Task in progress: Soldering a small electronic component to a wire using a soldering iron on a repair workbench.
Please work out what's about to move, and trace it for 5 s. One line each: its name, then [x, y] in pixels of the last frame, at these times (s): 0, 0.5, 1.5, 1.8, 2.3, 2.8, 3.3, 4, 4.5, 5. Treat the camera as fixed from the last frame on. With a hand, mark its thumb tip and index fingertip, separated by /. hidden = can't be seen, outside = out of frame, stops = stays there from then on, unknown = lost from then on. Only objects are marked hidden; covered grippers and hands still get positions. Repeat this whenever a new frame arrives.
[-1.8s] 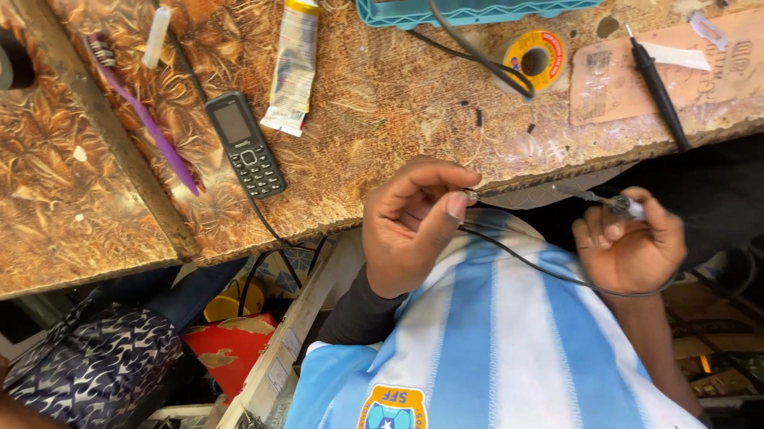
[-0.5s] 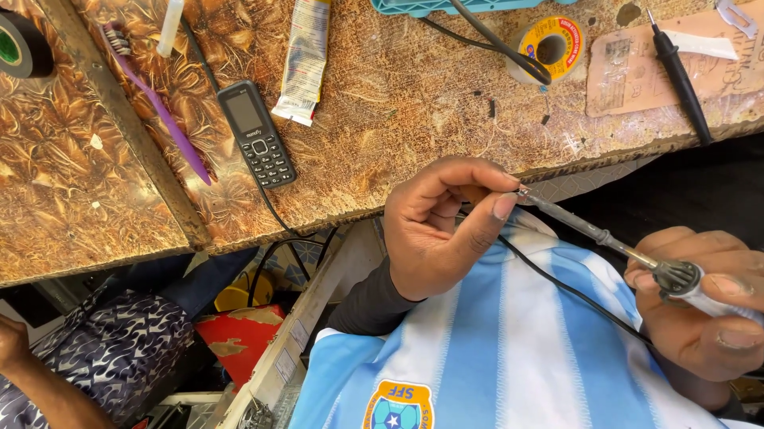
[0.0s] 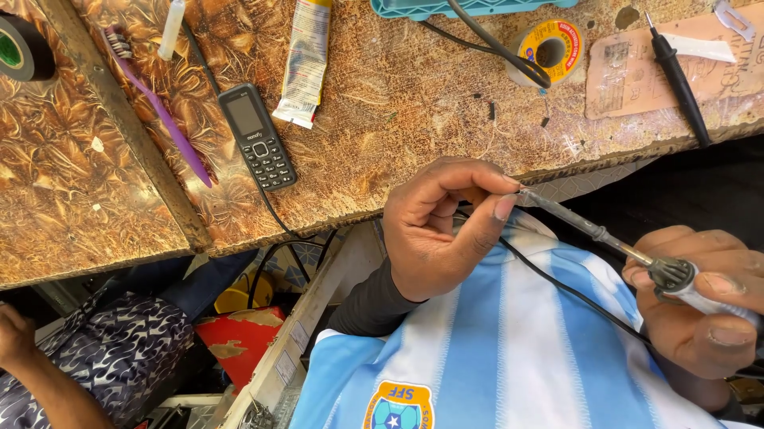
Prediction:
soldering iron: [670, 274] [657, 245] [698, 204] [672, 194] [675, 187] [691, 171] [684, 172] [684, 190] [691, 178] [675, 183]
small metal component with thin wire: [522, 191] [504, 187] [566, 242] [577, 248] [580, 239] [590, 231] [583, 233] [577, 230] [579, 225] [576, 232]
left hand: [508, 199]/[504, 187] [491, 196]/[488, 181] [547, 249]/[543, 233] [563, 251]/[564, 238] [562, 246]/[566, 223] [579, 247]/[588, 213] [567, 239]/[567, 225] [564, 240]/[579, 214] [563, 239]/[572, 210] [560, 231]/[571, 213]
right hand: [738, 330]/[702, 287] [660, 268]/[646, 255] [626, 268]/[611, 224] [632, 257]/[586, 226] [607, 242]/[660, 248] [615, 245]/[684, 232] [607, 242]/[684, 227] [605, 238]/[672, 237] [612, 239]/[680, 237] [601, 243]/[666, 243]

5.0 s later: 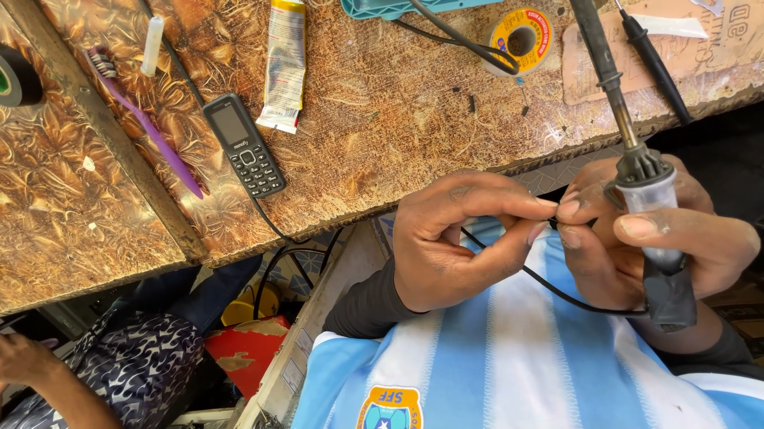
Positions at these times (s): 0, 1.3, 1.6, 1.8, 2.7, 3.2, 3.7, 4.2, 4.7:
soldering iron: [641, 166] [625, 146] [626, 146] [647, 145] [644, 247] [644, 242] [671, 237] [599, 186] [679, 185]
small metal component with thin wire: [552, 220] [535, 207] [539, 209] [533, 204] hidden hidden hidden [451, 167] [537, 226]
left hand: [537, 221]/[543, 202] [526, 211]/[534, 187] [531, 217]/[536, 196] [521, 210]/[523, 189] [460, 167]/[449, 152] [459, 171]/[453, 155] [457, 166]/[452, 155] [449, 175]/[449, 158] [528, 231]/[533, 212]
right hand: [578, 229]/[635, 225] [572, 213]/[618, 194] [574, 215]/[614, 192] [606, 212]/[611, 197] [701, 310]/[677, 252] [693, 293]/[675, 246] [696, 286]/[677, 235] [639, 194]/[617, 174] [620, 241]/[595, 200]

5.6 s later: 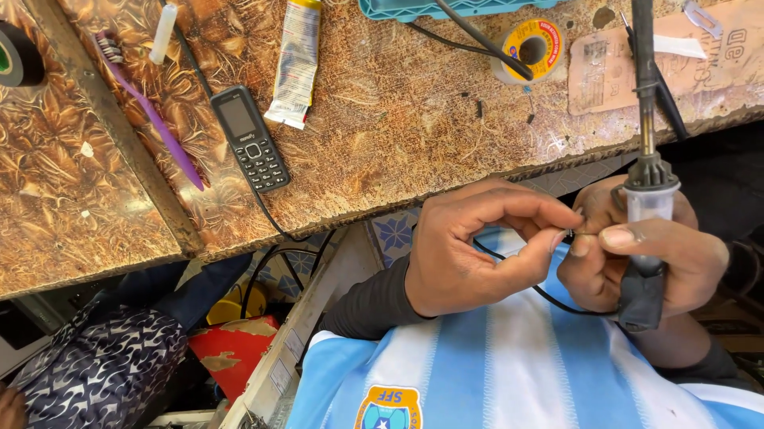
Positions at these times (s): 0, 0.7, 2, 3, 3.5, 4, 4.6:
soldering iron: [649, 174] [733, 271] [690, 241] [657, 147] [678, 170] [665, 177] [660, 187]
small metal component with thin wire: [571, 234] [502, 187] [499, 185] [550, 229] [523, 210] [552, 219] [561, 236]
left hand: [554, 230]/[571, 219] [491, 190]/[495, 176] [484, 186]/[488, 175] [534, 232]/[540, 216] [514, 216]/[513, 194] [539, 229]/[537, 210] [552, 256]/[549, 222]
right hand: [597, 234]/[608, 241] outside [760, 293]/[689, 254] [571, 232]/[607, 213] [655, 213]/[600, 208] [590, 240]/[652, 222] [593, 243]/[579, 209]

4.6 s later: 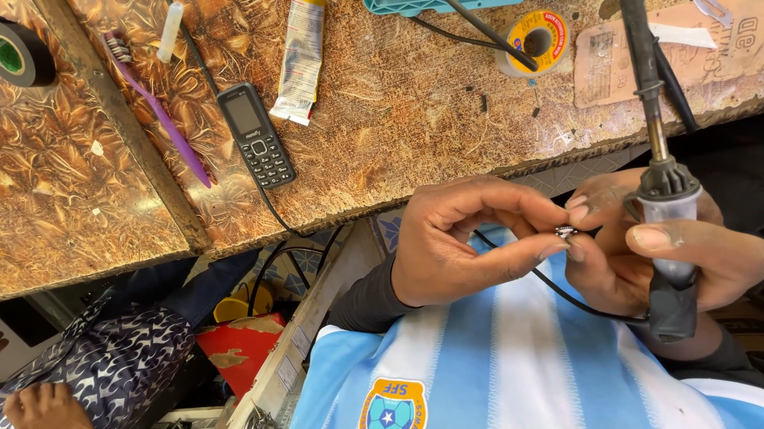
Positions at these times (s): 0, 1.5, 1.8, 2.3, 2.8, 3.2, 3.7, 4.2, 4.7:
soldering iron: [666, 181] [735, 311] [736, 301] [735, 300] [736, 296] [738, 258] [622, 195] [714, 265] [725, 268]
small metal component with thin wire: [566, 231] [534, 268] [532, 264] [534, 262] [534, 257] [531, 257] [497, 239] [532, 254] [534, 244]
left hand: [556, 251]/[553, 217] [532, 273]/[520, 256] [530, 268]/[519, 254] [530, 263]/[521, 253] [531, 260]/[521, 248] [528, 261]/[517, 247] [500, 244]/[487, 227] [527, 260]/[521, 239] [527, 249]/[519, 232]
right hand: [598, 239]/[583, 205] [656, 287]/[713, 297] outside/[750, 323] outside/[752, 324] outside/[750, 322] [752, 288]/[726, 273] [665, 207]/[641, 188] outside/[735, 260] [729, 290]/[689, 291]

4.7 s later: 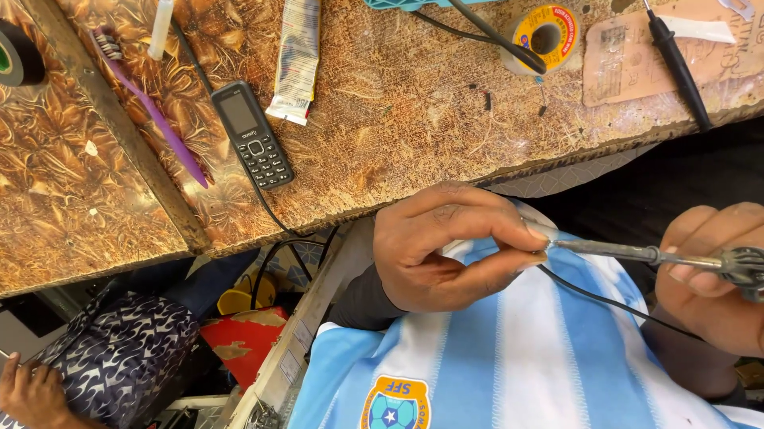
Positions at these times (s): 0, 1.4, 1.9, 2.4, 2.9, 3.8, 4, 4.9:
soldering iron: [743, 267] [746, 261] [742, 263] [746, 256] [749, 250] [743, 262] [749, 261] [703, 171]
small metal component with thin wire: [547, 245] [549, 236] [550, 237] [550, 235] [519, 229] [524, 221] [529, 216] [586, 244]
left hand: [539, 250]/[532, 233] [543, 243]/[532, 232] [546, 236]/[533, 231] [547, 237]/[534, 230] [519, 248]/[510, 222] [522, 228]/[524, 204] [523, 222]/[525, 199] [580, 264]/[592, 225]
right hand: [746, 291]/[703, 289] outside/[703, 285] [757, 292]/[704, 287] [744, 275]/[705, 286] [745, 272]/[714, 283] [724, 281]/[706, 291] [744, 292]/[709, 287] [609, 243]/[670, 232]

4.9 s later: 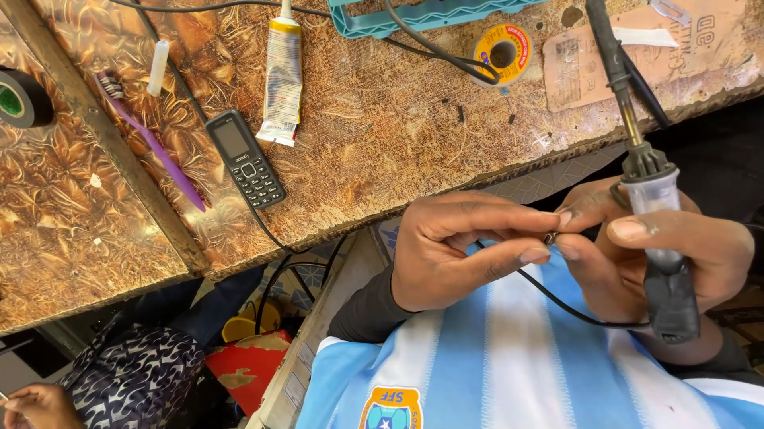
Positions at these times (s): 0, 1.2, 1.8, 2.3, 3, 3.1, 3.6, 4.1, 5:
soldering iron: [645, 163] [720, 210] [718, 289] [723, 283] [719, 276] [718, 274] [720, 272] stops
small metal component with thin wire: [550, 238] [508, 225] [499, 228] [506, 226] stops
left hand: [545, 256]/[552, 219] [503, 232]/[517, 208] [492, 231]/[503, 209] [493, 224]/[509, 204] stops
right hand: [573, 237]/[622, 220] [732, 266]/[719, 267] [672, 296]/[704, 309] [730, 325]/[690, 305] [751, 338]/[682, 302] [752, 333]/[683, 301] [756, 340]/[686, 299] [753, 341]/[686, 301] [763, 334]/[687, 296]

